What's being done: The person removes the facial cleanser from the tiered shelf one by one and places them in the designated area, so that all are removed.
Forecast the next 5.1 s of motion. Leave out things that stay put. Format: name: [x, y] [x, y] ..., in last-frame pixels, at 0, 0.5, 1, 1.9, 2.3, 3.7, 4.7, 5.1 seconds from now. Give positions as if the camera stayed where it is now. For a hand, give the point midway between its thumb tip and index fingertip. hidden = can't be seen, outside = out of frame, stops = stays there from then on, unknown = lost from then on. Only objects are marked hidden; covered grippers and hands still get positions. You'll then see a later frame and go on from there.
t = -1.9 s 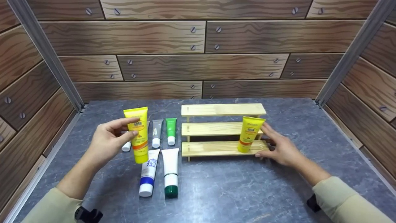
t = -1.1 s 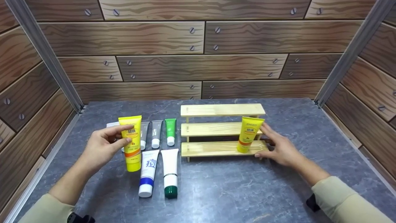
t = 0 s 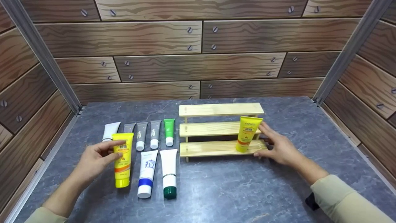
yellow facial cleanser tube: [123, 160] [122, 168] [122, 174] [123, 177] [124, 177] [122, 178] [119, 178] [118, 177]
left hand: [132, 149] [133, 157] [134, 161] [135, 164] [137, 165] [133, 166] [128, 161] [146, 145]

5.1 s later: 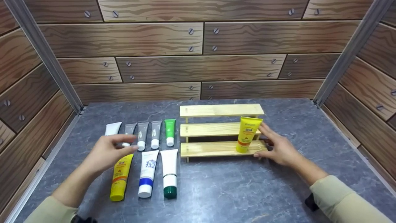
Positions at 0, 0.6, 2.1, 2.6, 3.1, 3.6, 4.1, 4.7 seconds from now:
yellow facial cleanser tube: [247, 134] [247, 134] [247, 134] [243, 137] [231, 134] [208, 127] [187, 121] [164, 116]
left hand: [147, 145] [223, 131] [257, 136] [252, 135] [240, 132] [218, 126] [197, 120] [173, 115]

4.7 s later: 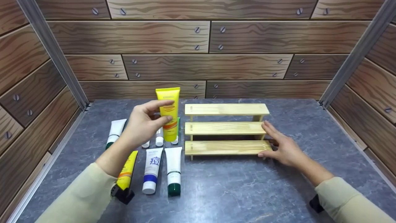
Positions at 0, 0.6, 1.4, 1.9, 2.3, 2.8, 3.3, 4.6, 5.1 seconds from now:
yellow facial cleanser tube: [169, 114] [149, 117] [127, 127] [116, 138] [111, 148] [104, 157] [101, 164] [99, 175] [100, 176]
left hand: [179, 113] [159, 115] [138, 123] [128, 132] [123, 140] [119, 150] [116, 157] [115, 167] [116, 168]

